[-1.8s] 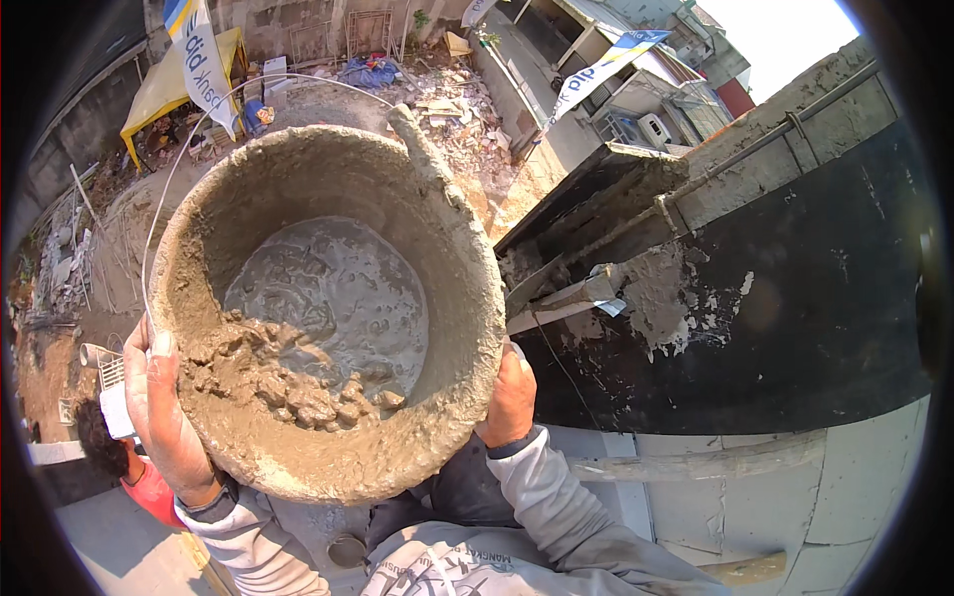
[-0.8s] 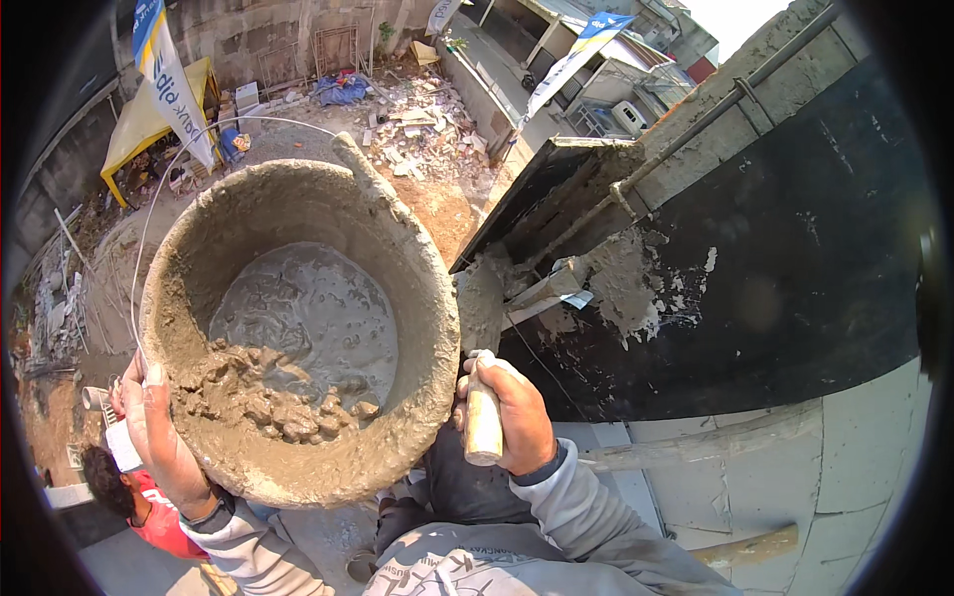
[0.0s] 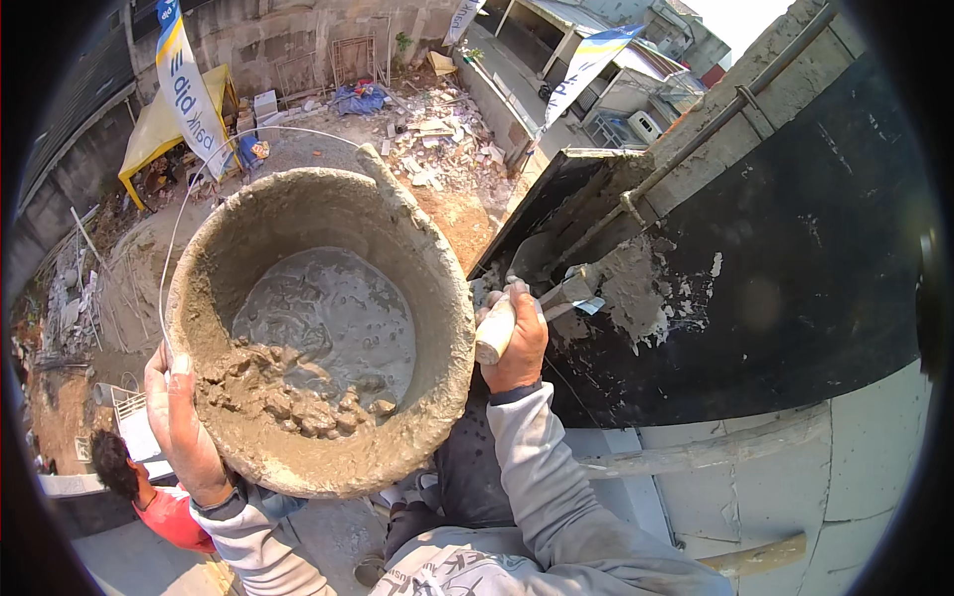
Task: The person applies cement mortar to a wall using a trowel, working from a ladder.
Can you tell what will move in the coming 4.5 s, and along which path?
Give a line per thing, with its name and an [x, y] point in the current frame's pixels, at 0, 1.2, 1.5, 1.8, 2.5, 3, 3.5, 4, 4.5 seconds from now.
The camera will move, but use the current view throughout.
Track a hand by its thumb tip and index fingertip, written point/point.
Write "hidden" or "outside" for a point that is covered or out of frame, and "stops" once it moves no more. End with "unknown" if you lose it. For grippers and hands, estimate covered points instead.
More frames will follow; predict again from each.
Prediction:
mortar-coated bucket with wire handle: [320, 331] [309, 333] [320, 328] [304, 338] [304, 339] [300, 343] [290, 349] [298, 342] [315, 329]
wooden-handled trowel: [511, 291] [488, 326] [561, 345] [433, 294] [347, 285] [375, 313] [370, 328] [384, 332] [531, 292]
left hand: [171, 369]/[175, 334] [167, 370]/[169, 336] [191, 350]/[190, 328] [193, 352]/[203, 334] [199, 351]/[209, 337] [203, 357]/[211, 337] [198, 358]/[208, 340] [191, 348]/[210, 336] [190, 346]/[204, 328]
right hand: [518, 290]/[504, 289] [486, 344]/[484, 340] [559, 416]/[570, 384] [518, 331]/[509, 293] [388, 284]/[391, 273] [399, 314]/[400, 291] [400, 330]/[399, 307] [421, 346]/[430, 327] [561, 332]/[561, 339]

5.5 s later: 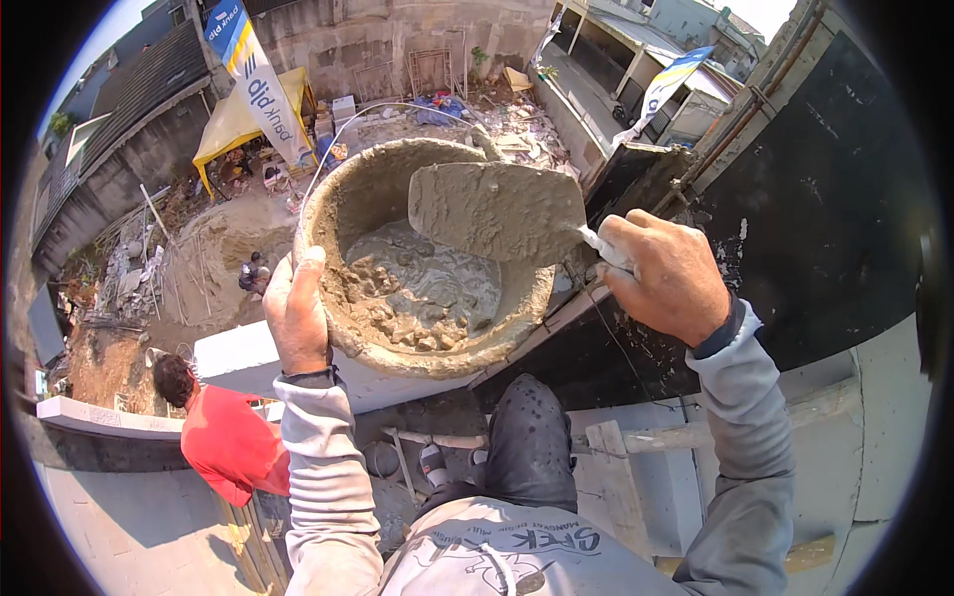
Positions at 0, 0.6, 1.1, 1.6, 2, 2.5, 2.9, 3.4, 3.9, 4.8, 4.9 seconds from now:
mortar-coated bucket with wire handle: [425, 261] [421, 261] [414, 257] [415, 259] [423, 255] [422, 257] [389, 249] [401, 242] [424, 242] [431, 257] [431, 257]
wooden-handled trowel: [563, 228] [460, 237] [473, 272] [483, 269] [506, 265] [648, 221] [573, 226] [545, 337] [606, 291] [461, 285] [461, 285]
left hand: [309, 252]/[320, 242] [325, 259]/[330, 257] [328, 254]/[335, 258] [325, 252]/[335, 250] [308, 247]/[325, 242] [297, 257]/[311, 246] [272, 256]/[292, 246] [289, 243]/[302, 237] [300, 240]/[312, 238] [305, 251]/[318, 237] [304, 252]/[318, 237]
right hand: [613, 268]/[612, 243] [493, 245]/[493, 236] [501, 278]/[492, 266] [515, 277]/[513, 263] [550, 292]/[551, 278] [640, 229]/[635, 230] [575, 245]/[570, 250] [542, 373]/[545, 370] [603, 356]/[617, 327] [632, 236]/[640, 226] [631, 236]/[640, 225]

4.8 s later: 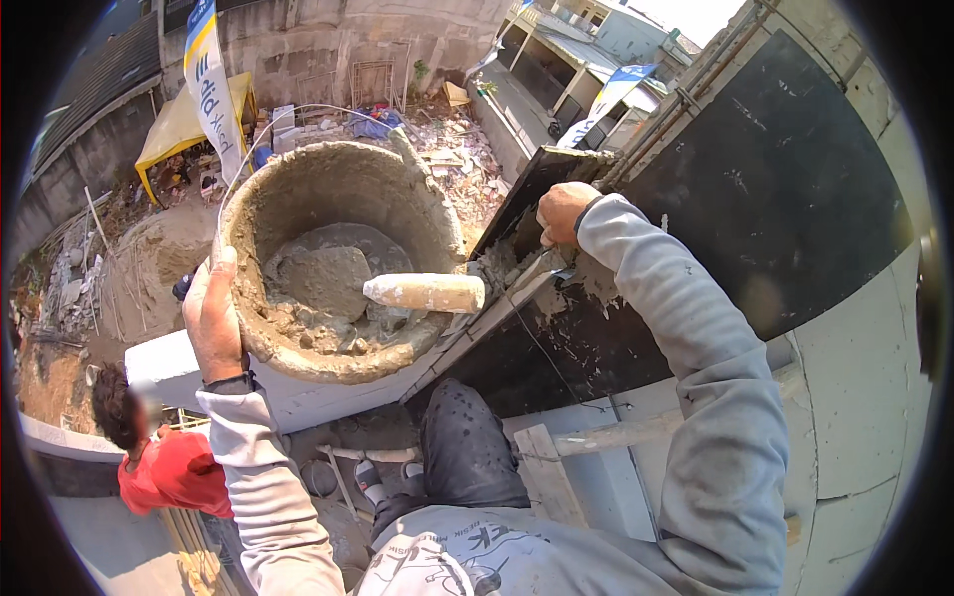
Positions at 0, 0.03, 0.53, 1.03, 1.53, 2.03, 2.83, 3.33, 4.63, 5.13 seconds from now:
wooden-handled trowel: [370, 289] [370, 289] [370, 289] [370, 289] [370, 289] [370, 289] [370, 289] [370, 289] [424, 245] [416, 260]
left hand: [219, 256]/[233, 243] [218, 257]/[233, 243] [217, 261]/[230, 243] [221, 257]/[234, 242] [214, 262]/[228, 246] [213, 265]/[227, 246] [208, 272]/[219, 253] [221, 263]/[233, 245] [249, 270]/[252, 255] [252, 258]/[255, 247]
right hand: [548, 239]/[556, 229] [547, 239]/[557, 228] [538, 242]/[552, 224] [563, 279]/[549, 252] [575, 272]/[547, 246] [574, 285]/[548, 247] [559, 288]/[539, 261] [531, 223]/[517, 179] [468, 246]/[466, 240] [468, 256]/[459, 245]

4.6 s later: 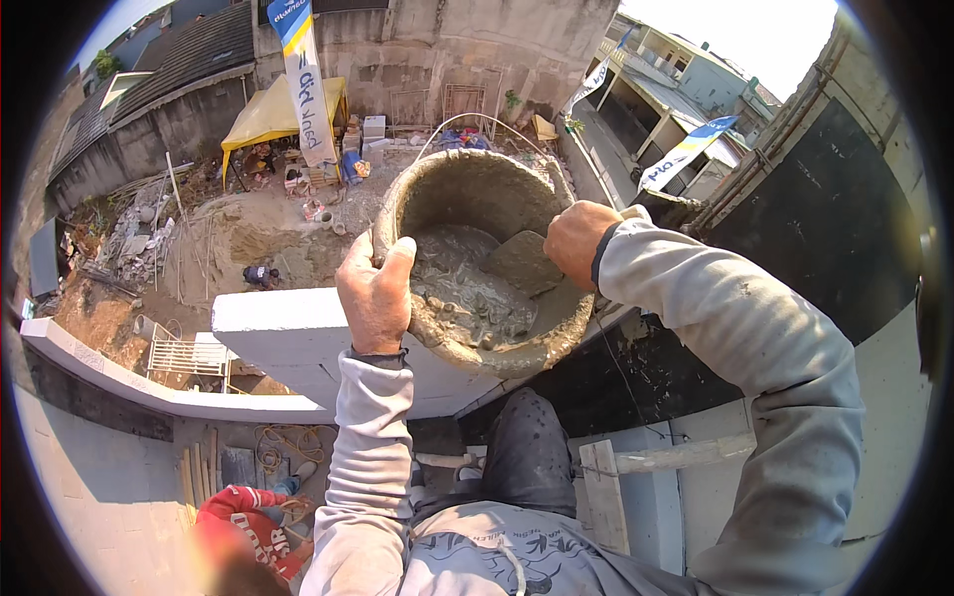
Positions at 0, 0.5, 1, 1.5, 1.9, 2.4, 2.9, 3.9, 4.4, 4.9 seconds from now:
mortar-coated bucket with wire handle: [483, 262] [486, 256] [490, 253] [488, 248] [481, 233] [446, 240] [470, 245] [469, 243] [465, 243] [455, 244]
wooden-handled trowel: [546, 256] [538, 267] [537, 256] [605, 214] [593, 220] [558, 250] [556, 246] [504, 305] [586, 276] [657, 260]
left hand: [405, 241]/[403, 230] [410, 232]/[408, 224] [415, 227]/[414, 214] [404, 219]/[406, 212] [405, 169]/[405, 172] [385, 159]/[387, 155] [425, 161]/[417, 154] [420, 161]/[415, 158] [408, 161]/[408, 156] [396, 154]/[402, 145]
right hand: [582, 264]/[580, 259] [583, 272]/[574, 262] [575, 271]/[570, 264] [603, 237]/[604, 238] [584, 235]/[582, 236] [549, 273]/[548, 277] [583, 270]/[584, 267] [537, 321]/[534, 307] [597, 307]/[594, 301] [649, 272]/[646, 277]

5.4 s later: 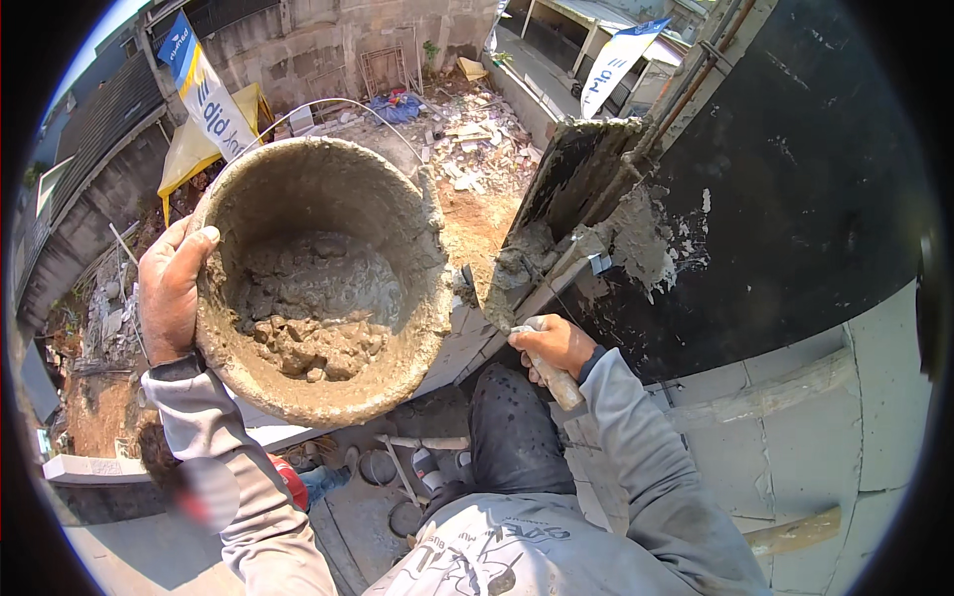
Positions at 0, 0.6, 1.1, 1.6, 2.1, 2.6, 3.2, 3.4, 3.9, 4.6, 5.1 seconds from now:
mortar-coated bucket with wire handle: [320, 280] [327, 276] [334, 278] [317, 292] [309, 295] [317, 285] [319, 282] [317, 284] [320, 278] [332, 287] [337, 292]
wooden-handled trowel: [514, 328] [536, 278] [382, 220] [399, 305] [403, 297] [549, 224] [573, 206] [560, 170] [603, 134] [412, 214] [436, 294]
left hand: [204, 232]/[219, 206] [225, 216]/[238, 201] [259, 215]/[255, 206] [233, 231]/[240, 214] [215, 250]/[225, 237] [203, 246]/[216, 221] [200, 237]/[215, 213] [199, 243]/[215, 215] [203, 235]/[218, 209] [243, 226]/[248, 210] [255, 215]/[264, 201]
right hand: [512, 340]/[519, 348] [546, 316]/[555, 301] [410, 232]/[409, 219] [433, 309]/[424, 292] [444, 320]/[441, 297] [567, 259]/[564, 257] [562, 220]/[560, 224] [551, 183]/[547, 188] [612, 113]/[594, 121] [453, 232]/[445, 214] [489, 297]/[470, 282]

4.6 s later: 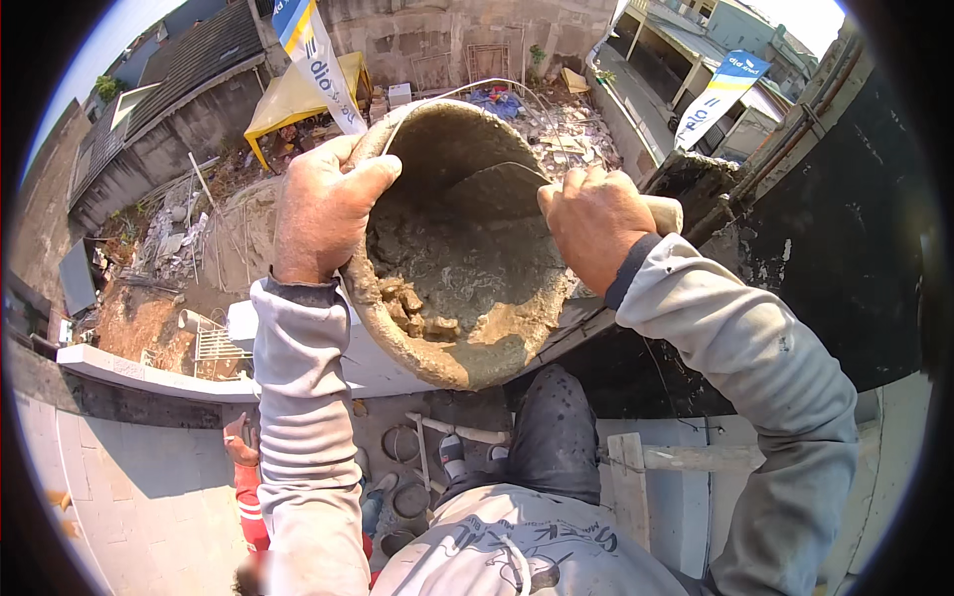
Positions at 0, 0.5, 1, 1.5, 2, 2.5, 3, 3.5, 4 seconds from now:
mortar-coated bucket with wire handle: [458, 244] [467, 249] [472, 243] [479, 239] [465, 235] [459, 237] [476, 243] [485, 245] [464, 235]
wooden-handled trowel: [540, 201] [539, 281] [542, 314] [554, 303] [690, 255] [651, 252] [520, 240] [530, 316] [550, 282]
left hand: [389, 165]/[390, 153] [410, 157]/[413, 148] [421, 156]/[424, 141] [418, 145]/[424, 137] [383, 142]/[392, 131] [383, 143]/[390, 134] [420, 155]/[419, 146] [439, 153]/[435, 148] [392, 149]/[394, 142]
right hand: [573, 226]/[569, 209] [588, 295]/[571, 278] [585, 331]/[568, 313] [598, 338]/[591, 315] [682, 271]/[677, 269] [655, 304]/[663, 280] [559, 255]/[556, 253] [567, 334]/[550, 315] [588, 317]/[584, 298]

